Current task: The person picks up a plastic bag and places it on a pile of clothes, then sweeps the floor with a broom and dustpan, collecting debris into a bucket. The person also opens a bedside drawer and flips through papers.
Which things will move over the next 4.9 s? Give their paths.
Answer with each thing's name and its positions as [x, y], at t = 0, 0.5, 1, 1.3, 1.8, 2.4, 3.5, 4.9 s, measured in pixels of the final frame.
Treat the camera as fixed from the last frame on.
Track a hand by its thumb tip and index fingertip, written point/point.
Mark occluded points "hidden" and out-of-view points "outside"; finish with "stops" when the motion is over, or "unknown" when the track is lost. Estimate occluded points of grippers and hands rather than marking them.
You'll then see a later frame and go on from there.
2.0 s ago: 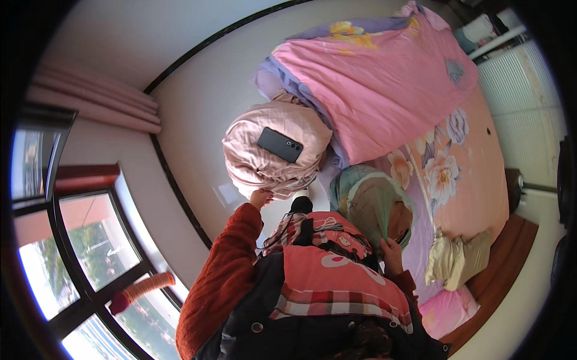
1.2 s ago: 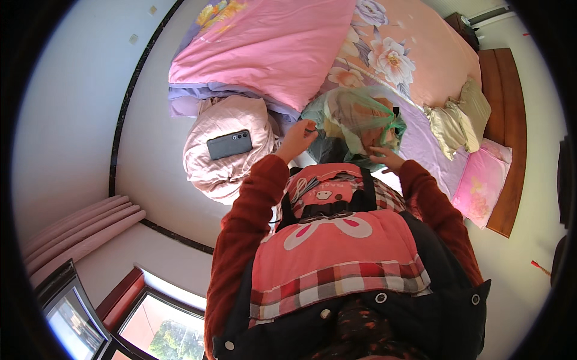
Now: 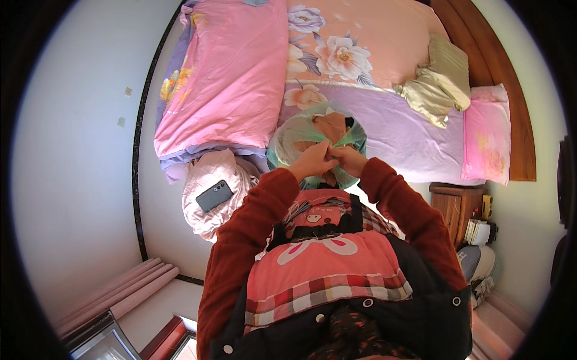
green plastic bag of clothes: [317, 142] [311, 148] [311, 150] [312, 151] [305, 167] [299, 236] [209, 312] [109, 184]
black smartphone: [214, 195] [214, 195] [220, 195] [224, 194] [223, 225] [233, 304] [208, 340] [86, 238]
left hand: [336, 164]/[330, 151] [266, 174]/[265, 167] [223, 196]/[228, 196] [223, 183]/[227, 185] [226, 218]/[230, 220] [237, 297]/[239, 293] [221, 333]/[211, 336] [98, 236]/[91, 242]
right hand: [329, 147]/[323, 154] [344, 139]/[345, 143] [347, 140]/[348, 143] [353, 149]/[352, 152] [338, 175]/[342, 179] [326, 246]/[332, 247] [228, 321]/[232, 313] [115, 186]/[117, 183]

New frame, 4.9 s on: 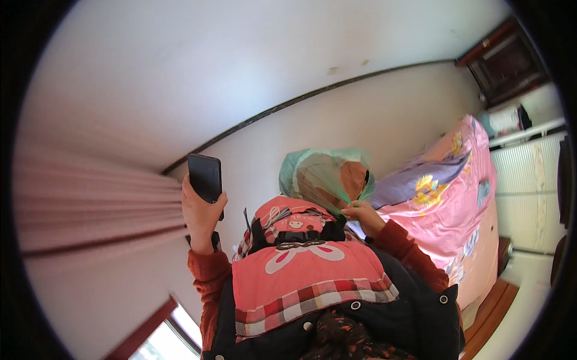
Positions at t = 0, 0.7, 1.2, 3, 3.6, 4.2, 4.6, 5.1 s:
green plastic bag of clothes: [327, 178] [393, 115] [421, 100] [472, 79] [480, 83] [495, 80] [502, 85] [510, 98]
black smartphone: [206, 180] [379, 55] [408, 40] [469, 44] [482, 55] [488, 59] [496, 70] [505, 84]
left hand: [220, 193]/[189, 173] [374, 65]/[376, 43] [403, 45]/[405, 32] [466, 44]/[469, 41] [479, 54]/[483, 53] [485, 58]/[489, 58] [493, 69]/[497, 69] [502, 82]/[506, 84]
right hand: [342, 210]/[347, 212] [393, 132]/[396, 136] [419, 107]/[420, 111] [473, 80]/[472, 80] [479, 82]/[479, 82] [498, 82]/[496, 82] [504, 87]/[503, 86] [516, 103]/[515, 104]

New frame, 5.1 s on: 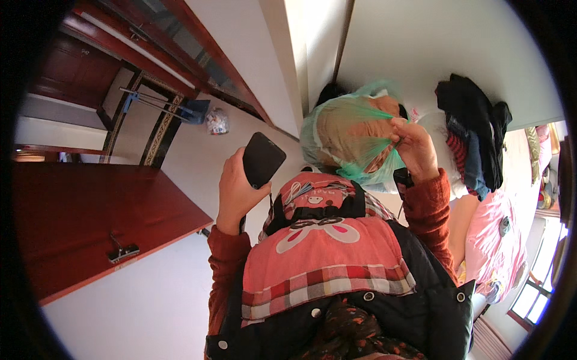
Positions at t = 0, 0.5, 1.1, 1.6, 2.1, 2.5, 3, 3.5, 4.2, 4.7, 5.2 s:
green plastic bag of clothes: [353, 133] [357, 112] [366, 115] [364, 125] [375, 125] [387, 141] stops
black smartphone: [262, 160] [277, 107] [295, 106] [315, 111] [337, 127] [344, 137] [377, 186] [377, 305] [429, 332] [447, 318] [456, 331]
left hand: [266, 182]/[246, 148] [275, 144]/[264, 108] [286, 151]/[272, 115] [291, 156]/[285, 120] [309, 164]/[308, 125] [309, 166]/[316, 129] [338, 196]/[360, 167] [350, 280]/[379, 277] [410, 313]/[424, 315] [441, 293]/[449, 290] [465, 289]/[469, 286]
right hand: [403, 121]/[395, 119] [377, 87]/[380, 94] [365, 155]/[376, 121] [370, 147]/[377, 125] [375, 155]/[388, 128] [367, 178]/[372, 165] [369, 195]/[378, 177] [347, 288]/[376, 279] [401, 321]/[420, 320] [423, 316]/[431, 314] [439, 327]/[440, 328]

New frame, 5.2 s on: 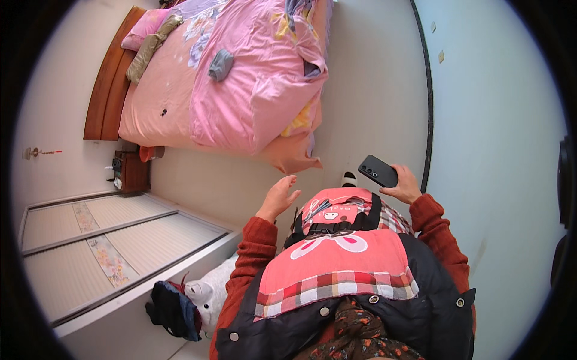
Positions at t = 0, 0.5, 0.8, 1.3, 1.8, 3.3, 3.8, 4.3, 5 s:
black smartphone: [379, 172] [340, 77] [302, 57] [271, 69] [284, 77] hidden hidden hidden hidden
blue broom with metal handle: [273, 356] [273, 356] [273, 356] [273, 356] [273, 356] [273, 356] [273, 356] [273, 356] outside
left hand: [299, 192]/[294, 177] [300, 115]/[297, 107] [281, 114]/[274, 110] [354, 183]/[348, 189] [406, 246]/[409, 249] outside outside outside outside
right hand: [383, 190]/[391, 168] [353, 100]/[357, 83] [319, 72]/[320, 57] [296, 92]/[294, 91] [316, 162]/[318, 155] [279, 348]/[279, 346] [263, 354]/[264, 352] outside outside

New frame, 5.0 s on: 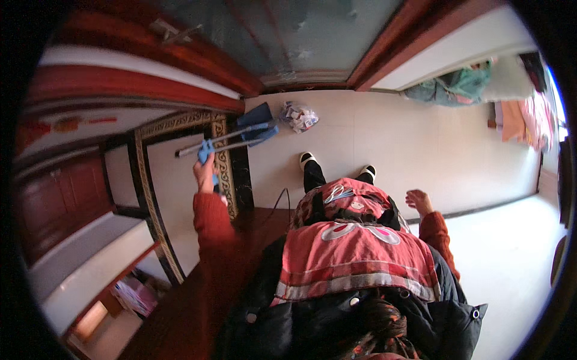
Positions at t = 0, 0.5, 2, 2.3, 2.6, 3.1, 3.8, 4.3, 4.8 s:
blue long-handled dustpan: [255, 120] [297, 142] [311, 143] [330, 146] [358, 147] [419, 143] [470, 203] [460, 196] [432, 209]
blue broom with metal handle: [259, 137] [297, 152] [361, 127] [376, 131] [424, 149] [487, 200] [459, 258] [458, 272] [493, 260]
left hand: [212, 152]/[211, 161] [288, 218]/[277, 214] [302, 193]/[293, 188] [309, 187]/[301, 183] [333, 180]/[324, 175] [396, 171]/[390, 161] [420, 245]/[421, 225] [416, 236]/[417, 221] [331, 228]/[339, 210]
right hand: [408, 192]/[406, 193] [367, 169]/[355, 171] [396, 178]/[400, 180] [417, 185]/[421, 189] [448, 212]/[449, 217] [466, 257]/[465, 259] [413, 316]/[411, 319] [407, 308]/[411, 305] [411, 311]/[422, 304]

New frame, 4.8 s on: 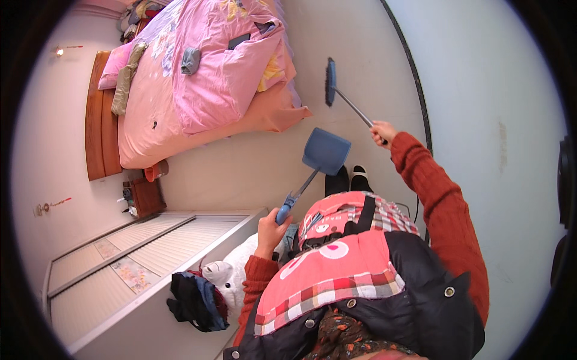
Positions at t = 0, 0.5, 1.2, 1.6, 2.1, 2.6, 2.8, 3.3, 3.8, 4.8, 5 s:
blue long-handled dustpan: [325, 152] [349, 138] [384, 93] [395, 73] [383, 67] [389, 73] [394, 75] [381, 86] [377, 98] [404, 120] [406, 117]
blue broom with metal handle: [332, 83] [328, 103] [414, 85] [429, 84] [400, 38] [426, 88] [433, 125] [424, 126] [420, 145] [455, 224] [455, 201]
left hand: [291, 216]/[284, 214] [315, 197]/[305, 197] [339, 118]/[327, 116] [340, 94]/[331, 91] [334, 87]/[323, 84] [332, 73]/[324, 70] [328, 72]/[321, 69] [311, 67]/[307, 65] [319, 72]/[315, 70] [348, 89]/[345, 85] [353, 91]/[352, 87]
right hand: [370, 130]/[368, 123] [351, 128]/[354, 127] [433, 139]/[433, 140] [438, 142]/[439, 144] [405, 65]/[407, 67] [425, 140]/[426, 142] [419, 179]/[418, 182] [398, 187]/[398, 188] [397, 195]/[400, 197] [421, 247]/[423, 251] [426, 217]/[428, 222]

